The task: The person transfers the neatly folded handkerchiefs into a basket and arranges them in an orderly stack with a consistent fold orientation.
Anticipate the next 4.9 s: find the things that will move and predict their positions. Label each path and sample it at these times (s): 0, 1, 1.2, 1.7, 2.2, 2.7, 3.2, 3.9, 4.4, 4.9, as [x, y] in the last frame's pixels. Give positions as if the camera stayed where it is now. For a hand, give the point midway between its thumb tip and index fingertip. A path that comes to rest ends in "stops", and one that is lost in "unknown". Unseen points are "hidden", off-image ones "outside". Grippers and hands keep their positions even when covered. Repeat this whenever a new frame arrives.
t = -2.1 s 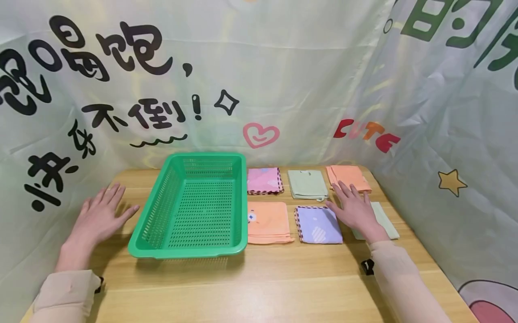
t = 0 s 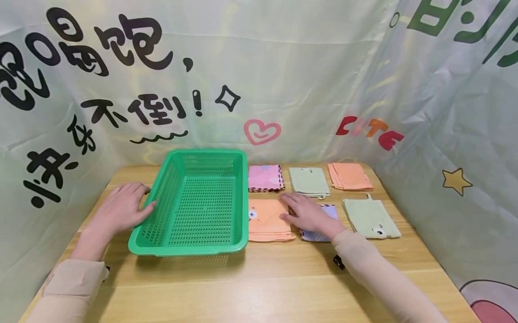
orange bear-face handkerchief: [268, 220] [268, 220] [268, 219] [269, 218] [276, 209] [281, 194] [275, 181] [244, 170] [213, 185] [197, 211]
right hand: [285, 206] [277, 207] [277, 206] [281, 203] [287, 196] [294, 186] [290, 174] [258, 161] [224, 174] [206, 200]

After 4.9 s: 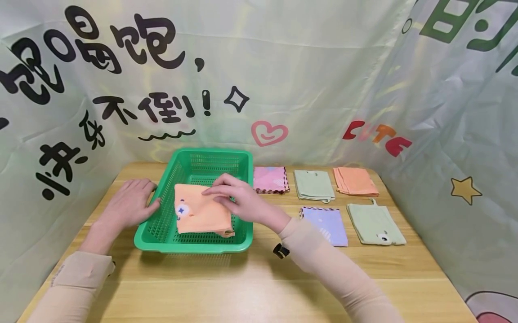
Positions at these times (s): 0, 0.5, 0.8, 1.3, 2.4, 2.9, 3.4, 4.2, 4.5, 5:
orange bear-face handkerchief: [203, 210] [211, 215] [214, 217] [214, 222] stops
right hand: [213, 199] [216, 204] [222, 203] [225, 207] [230, 189] [259, 169] [278, 157] [282, 164] [281, 169] [280, 175]

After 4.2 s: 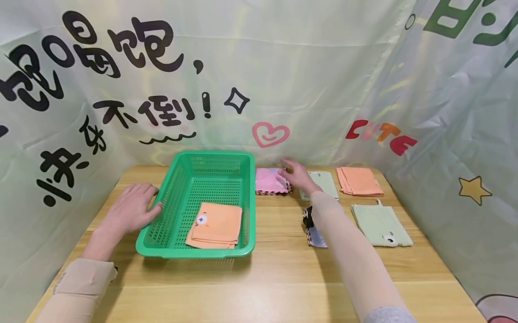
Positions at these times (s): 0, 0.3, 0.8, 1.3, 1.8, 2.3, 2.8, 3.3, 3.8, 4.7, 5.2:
pink handkerchief with striped trim: [271, 180] [271, 180] [273, 182] [273, 182] [274, 183] [274, 180] [277, 171] [274, 159] [249, 158] [210, 183] [215, 185]
right hand: [284, 165] [283, 171] [282, 176] [283, 175] [283, 173] [285, 169] [289, 161] [289, 147] [264, 145] [221, 171] [224, 176]

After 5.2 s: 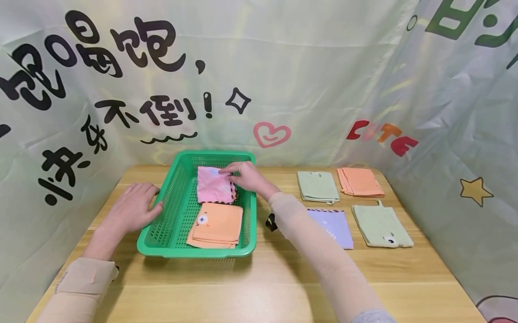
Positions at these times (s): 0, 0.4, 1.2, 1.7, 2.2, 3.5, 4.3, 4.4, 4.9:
right hand: [226, 175] [230, 177] [230, 173] [234, 170] [252, 167] [327, 188] [339, 211] [339, 212] [338, 217]

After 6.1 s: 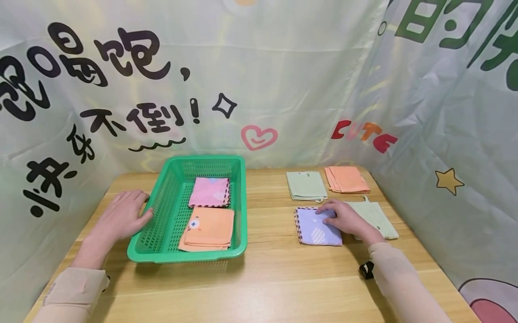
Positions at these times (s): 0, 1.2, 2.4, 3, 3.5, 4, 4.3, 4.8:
lavender handkerchief with striped trim: [318, 226] [312, 224] [297, 208] [288, 200] [279, 191] [266, 183] [252, 180] [228, 187]
right hand: [325, 218] [320, 212] [307, 199] [299, 191] [290, 182] [277, 172] [264, 169] [238, 176]

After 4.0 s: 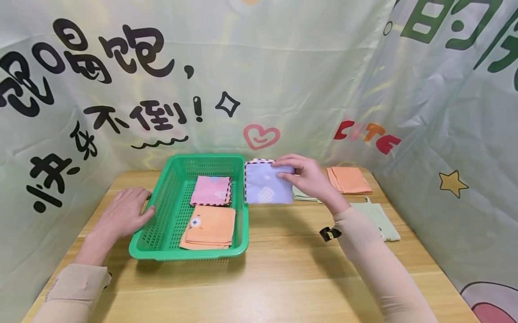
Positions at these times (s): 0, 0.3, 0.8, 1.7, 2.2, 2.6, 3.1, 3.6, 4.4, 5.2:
lavender handkerchief with striped trim: [269, 182] [255, 179] [230, 186] [199, 220] [202, 227] [206, 228] stops
right hand: [280, 172] [266, 168] [240, 175] [206, 211] [205, 215] [212, 216] [216, 215] [216, 212] [228, 203] [264, 180]

